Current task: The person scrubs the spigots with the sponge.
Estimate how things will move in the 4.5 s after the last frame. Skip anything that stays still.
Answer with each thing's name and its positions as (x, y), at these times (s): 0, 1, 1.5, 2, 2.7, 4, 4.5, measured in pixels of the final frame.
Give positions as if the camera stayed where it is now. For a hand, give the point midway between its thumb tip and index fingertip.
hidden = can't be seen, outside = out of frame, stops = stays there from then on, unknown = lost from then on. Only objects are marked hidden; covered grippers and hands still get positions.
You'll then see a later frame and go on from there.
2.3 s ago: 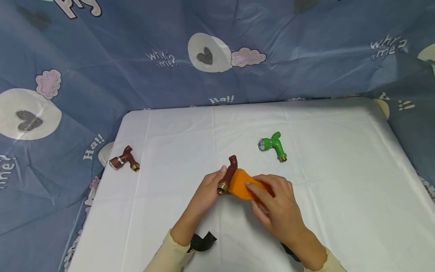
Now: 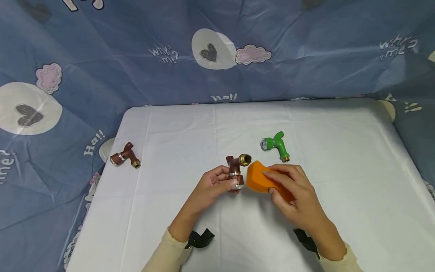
orange sponge: (265, 180) (250, 196) (258, 183) (271, 170) (248, 196) (260, 183) (259, 192)
brown spigot: (235, 168) (252, 176) (239, 185) (246, 182) (241, 177) (237, 175) (236, 173)
left hand: (232, 180) (237, 191) (238, 189) (235, 187) (228, 181) (223, 178) (221, 175)
right hand: (263, 182) (250, 198) (255, 189) (268, 177) (246, 202) (259, 186) (256, 196)

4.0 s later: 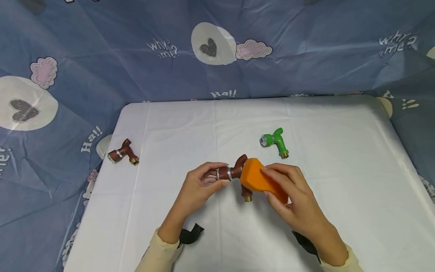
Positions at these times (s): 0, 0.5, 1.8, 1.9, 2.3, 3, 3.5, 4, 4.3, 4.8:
orange sponge: (260, 178) (260, 187) (243, 173) (247, 170) (259, 166) (248, 179) (255, 179) (247, 188) (242, 188) (241, 185)
brown spigot: (237, 172) (236, 169) (238, 191) (238, 187) (237, 179) (238, 197) (237, 184) (227, 181) (241, 207) (244, 203)
left hand: (223, 175) (221, 171) (225, 177) (225, 178) (226, 176) (228, 183) (223, 182) stops
right hand: (260, 182) (256, 191) (241, 177) (245, 175) (256, 171) (245, 184) (252, 183) (246, 192) (240, 193) (239, 191)

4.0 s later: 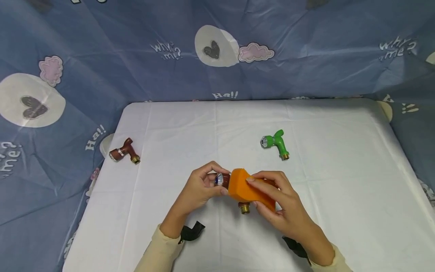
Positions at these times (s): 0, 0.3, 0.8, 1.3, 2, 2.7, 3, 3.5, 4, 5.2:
orange sponge: (247, 188) (243, 189) (242, 186) (262, 180) (287, 184) (289, 186) (288, 188) (286, 188) (279, 189) (280, 189)
brown spigot: (228, 181) (242, 207) (244, 204) (240, 183) (241, 158) (251, 143) stops
left hand: (224, 182) (221, 184) (222, 185) (225, 183) (226, 160) (238, 139) (238, 137) (227, 142) (154, 148) (135, 159)
right hand: (247, 192) (240, 193) (240, 191) (259, 185) (283, 186) (285, 191) (284, 191) (282, 192) (277, 193) (276, 192)

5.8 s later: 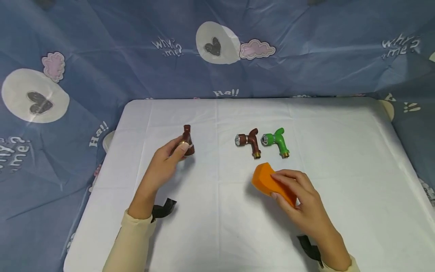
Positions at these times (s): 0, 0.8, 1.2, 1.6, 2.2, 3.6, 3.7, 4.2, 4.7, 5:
orange sponge: (271, 182) (230, 179) (245, 171) (271, 165) (251, 175) (264, 172) (265, 172) (240, 189) (243, 183) (252, 173)
brown spigot: (187, 141) (236, 161) (224, 173) (230, 171) (226, 173) (232, 173) (232, 172) (239, 167) (239, 166) (234, 175)
left hand: (182, 140) (220, 170) (219, 167) (216, 163) (218, 167) (228, 180) stops
right hand: (267, 185) (231, 185) (245, 177) (270, 171) (252, 181) (263, 177) (263, 177) (240, 194) (240, 188) (250, 178)

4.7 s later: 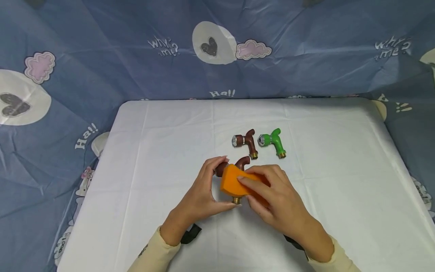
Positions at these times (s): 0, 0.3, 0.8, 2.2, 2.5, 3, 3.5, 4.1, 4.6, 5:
orange sponge: (240, 183) (249, 173) (264, 165) (261, 162) (269, 159) (259, 175) (237, 172) (245, 175) (247, 182) (241, 187)
brown spigot: (237, 165) (231, 175) (236, 173) (236, 175) (236, 173) (227, 164) (221, 183) (222, 162) (221, 162) (241, 162)
left hand: (227, 182) (227, 182) (227, 181) (224, 183) (226, 182) (215, 169) (223, 175) (213, 164) (211, 164) (224, 177)
right hand: (237, 187) (247, 178) (261, 171) (259, 167) (267, 163) (258, 173) (237, 178) (242, 179) (245, 187) (241, 194)

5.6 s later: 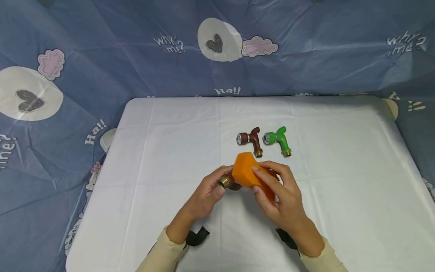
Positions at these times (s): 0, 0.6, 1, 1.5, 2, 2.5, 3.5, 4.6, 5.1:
orange sponge: (251, 173) (257, 175) (250, 182) (237, 193) (239, 184) (251, 176) (225, 191) (252, 173) (233, 184)
brown spigot: (230, 180) (234, 173) (229, 166) (222, 161) (219, 159) (219, 162) (213, 162) (215, 165) (208, 165)
left hand: (228, 177) (227, 172) (218, 168) (212, 162) (209, 160) (211, 161) (213, 159) (212, 168) (214, 170)
right hand: (249, 179) (256, 180) (249, 186) (235, 197) (238, 188) (249, 180) (227, 196) (249, 177) (234, 188)

